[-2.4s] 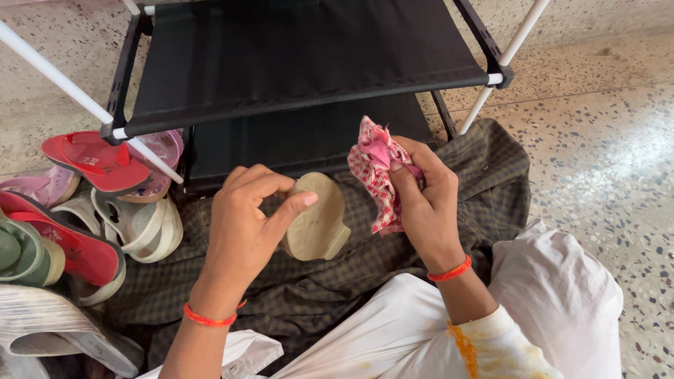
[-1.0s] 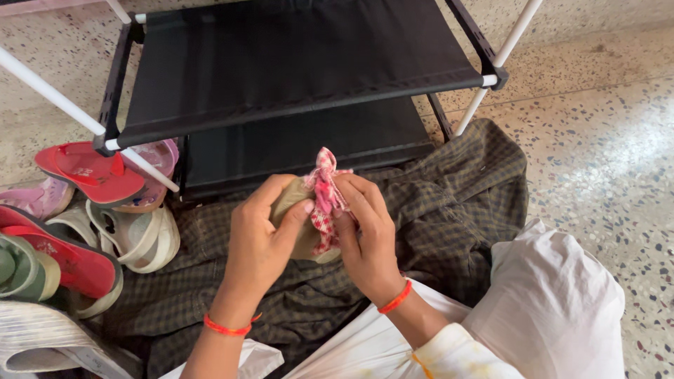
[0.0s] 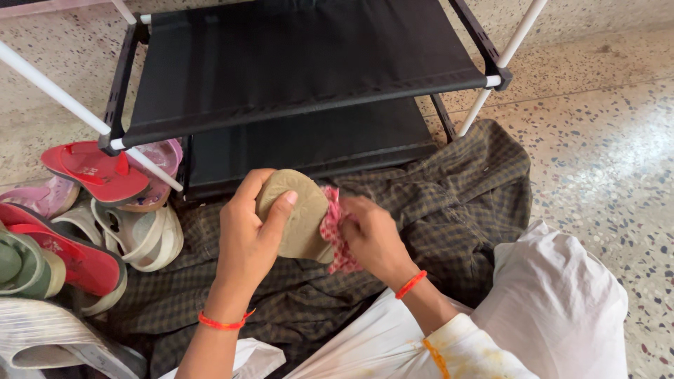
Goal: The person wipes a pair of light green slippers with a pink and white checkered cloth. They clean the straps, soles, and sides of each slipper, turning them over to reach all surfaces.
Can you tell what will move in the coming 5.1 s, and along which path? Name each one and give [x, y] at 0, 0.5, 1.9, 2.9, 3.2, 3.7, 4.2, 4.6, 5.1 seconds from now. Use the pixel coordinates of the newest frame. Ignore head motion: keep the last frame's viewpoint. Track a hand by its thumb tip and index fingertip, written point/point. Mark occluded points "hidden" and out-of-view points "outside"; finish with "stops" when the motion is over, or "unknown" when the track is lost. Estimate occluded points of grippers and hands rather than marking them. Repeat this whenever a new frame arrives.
light green slipper with tan sole: [298, 217] [292, 214] [321, 226] [331, 230] [330, 222] [336, 229] [335, 227] stops
pink and white checkered cloth: [335, 228] [327, 230] [379, 190] [338, 212] [351, 197] [366, 200] [345, 214] [325, 220] [339, 212]
left hand: [293, 192]/[286, 181] [287, 193]/[279, 180] [305, 235]/[281, 227] [311, 251]/[298, 215] [310, 244]/[289, 216] [311, 247]/[316, 214] [314, 258]/[308, 219] [322, 258]/[309, 223] [320, 252]/[303, 210]
right hand: [345, 218]/[335, 198] [338, 236]/[325, 207] [389, 189]/[387, 158] [353, 221]/[338, 209] [365, 214]/[353, 195] [370, 216]/[361, 199] [357, 229]/[339, 214] [335, 239]/[320, 220] [353, 227]/[337, 209]

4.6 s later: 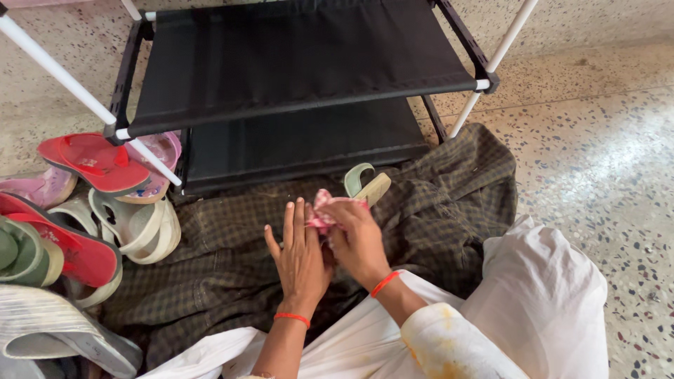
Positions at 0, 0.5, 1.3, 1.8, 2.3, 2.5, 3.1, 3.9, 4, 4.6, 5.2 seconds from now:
light green slipper with tan sole: [337, 216] [334, 216] [337, 212] [329, 215] [335, 215] [332, 215] [345, 206] [348, 191] [342, 189] [329, 191] [340, 194]
pink and white checkered cloth: [329, 211] [341, 204] [341, 207] [355, 195] [374, 181] [375, 188] [361, 215] [390, 184] [382, 192] [355, 174] [373, 191]
left hand: [322, 249]/[311, 215] [321, 243]/[306, 202] [313, 239]/[305, 204] [315, 237]/[306, 203] [319, 231]/[310, 207] [320, 230]/[312, 211] [346, 228]/[339, 212] [352, 210]/[329, 183] [354, 211]/[324, 183] [340, 207]/[297, 181] [357, 211]/[333, 193]
right hand: [338, 229]/[324, 211] [354, 219]/[340, 201] [339, 224]/[328, 208] [363, 211]/[351, 193] [388, 198]/[377, 177] [377, 206]/[366, 183] [361, 224]/[355, 199] [393, 184]/[381, 158] [387, 188]/[373, 166] [363, 203]/[342, 167] [385, 195]/[357, 174]

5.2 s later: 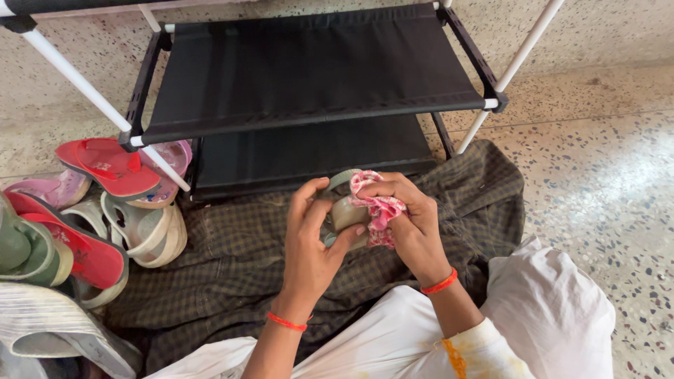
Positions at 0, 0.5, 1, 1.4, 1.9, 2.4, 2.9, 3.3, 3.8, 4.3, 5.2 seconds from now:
light green slipper with tan sole: [345, 208] [330, 228] [341, 190] [342, 208] [336, 199] [332, 199] [327, 224] [336, 203] [331, 200] [331, 205] [327, 199]
pink and white checkered cloth: [378, 207] [339, 184] [328, 213] [376, 203] [369, 213] [362, 204] [349, 194] [369, 199] [366, 211] [362, 199] [360, 199]
left hand: [362, 227]/[338, 207] [349, 223]/[332, 213] [355, 227]/[337, 202] [353, 221]/[336, 220] [347, 216]/[324, 211] [341, 217]/[327, 193] [342, 225]/[338, 202] [345, 220]/[334, 205] [343, 219]/[322, 211] [344, 221]/[327, 206] [338, 219]/[321, 201]
right hand: [390, 212]/[363, 190] [344, 209]/[325, 188] [346, 228]/[330, 202] [383, 182]/[376, 173] [368, 188]/[360, 175] [368, 201]/[360, 173] [365, 217]/[342, 185] [376, 203]/[368, 174] [368, 189]/[361, 177] [365, 206]/[353, 180] [375, 217]/[358, 183]

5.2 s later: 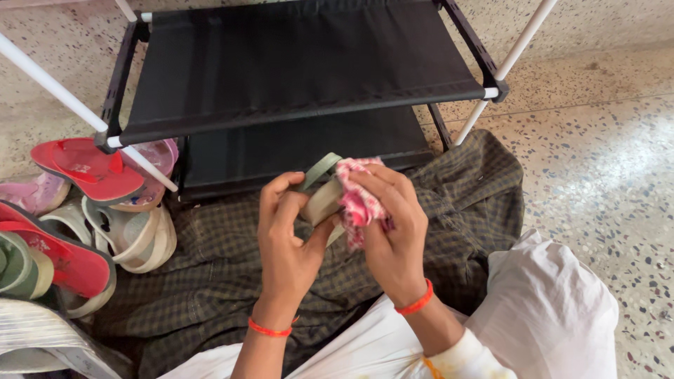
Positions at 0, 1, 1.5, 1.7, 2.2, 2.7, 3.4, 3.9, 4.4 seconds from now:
light green slipper with tan sole: [323, 199] [320, 219] [318, 230] [322, 234] [342, 204] [326, 203] [310, 199] [315, 216] [330, 226]
pink and white checkered cloth: [358, 199] [330, 204] [344, 204] [347, 202] [371, 208] [366, 221] [355, 213] [390, 203] [398, 205]
left hand: [335, 220]/[317, 202] [344, 224]/[326, 192] [348, 226]/[332, 203] [350, 226]/[335, 197] [349, 226]/[331, 209] [326, 213]/[301, 200] [312, 208]/[287, 193] [330, 264]/[339, 253] [353, 265]/[338, 241]
right hand: [374, 217]/[356, 182] [349, 237]/[313, 206] [357, 223]/[344, 196] [356, 222]/[335, 200] [383, 206]/[372, 187] [375, 214]/[369, 195] [367, 215]/[356, 185] [393, 199]/[395, 178] [405, 202]/[410, 178]

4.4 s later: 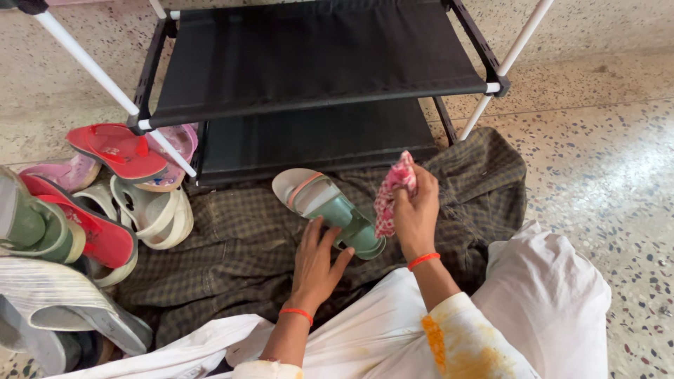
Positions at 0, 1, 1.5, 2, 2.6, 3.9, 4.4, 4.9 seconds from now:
light green slipper with tan sole: [330, 212] [349, 211] [347, 215] [347, 220] [347, 211] [346, 221] [350, 219] [348, 216]
pink and white checkered cloth: [394, 193] [371, 243] [425, 214] [360, 182] [331, 212] [331, 220] [339, 232] [333, 216]
left hand: [351, 248]/[337, 227] [328, 243]/[326, 232] [314, 235]/[312, 226] [361, 255]/[315, 215] [352, 254]/[311, 213] [337, 264]/[299, 216] stops
right hand: [400, 189]/[405, 167] [366, 245]/[377, 227] [431, 211]/[435, 188] [377, 203]/[363, 163] [341, 231]/[325, 203] [350, 249]/[338, 210] [343, 268]/[329, 231] [331, 234]/[328, 213]

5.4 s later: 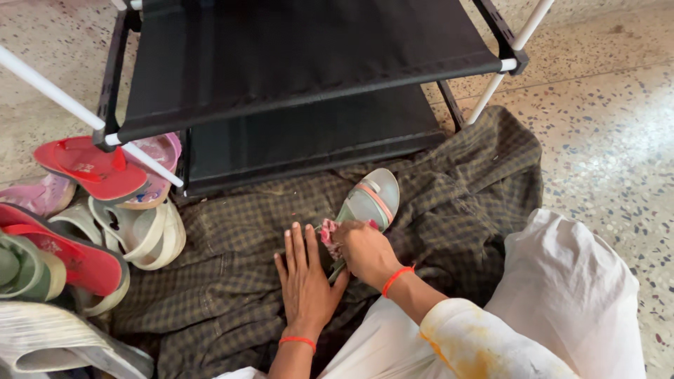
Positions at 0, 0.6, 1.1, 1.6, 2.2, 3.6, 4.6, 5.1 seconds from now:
pink and white checkered cloth: [335, 236] [335, 218] [334, 220] [334, 219] [341, 209] [349, 209] [342, 230] [336, 221]
right hand: [348, 248]/[343, 240] [346, 228]/[342, 216] [341, 226]/[334, 213] [345, 227]/[342, 215] [351, 218]/[346, 205] [361, 235]/[348, 212] [354, 235]/[346, 225] [356, 238]/[346, 219]

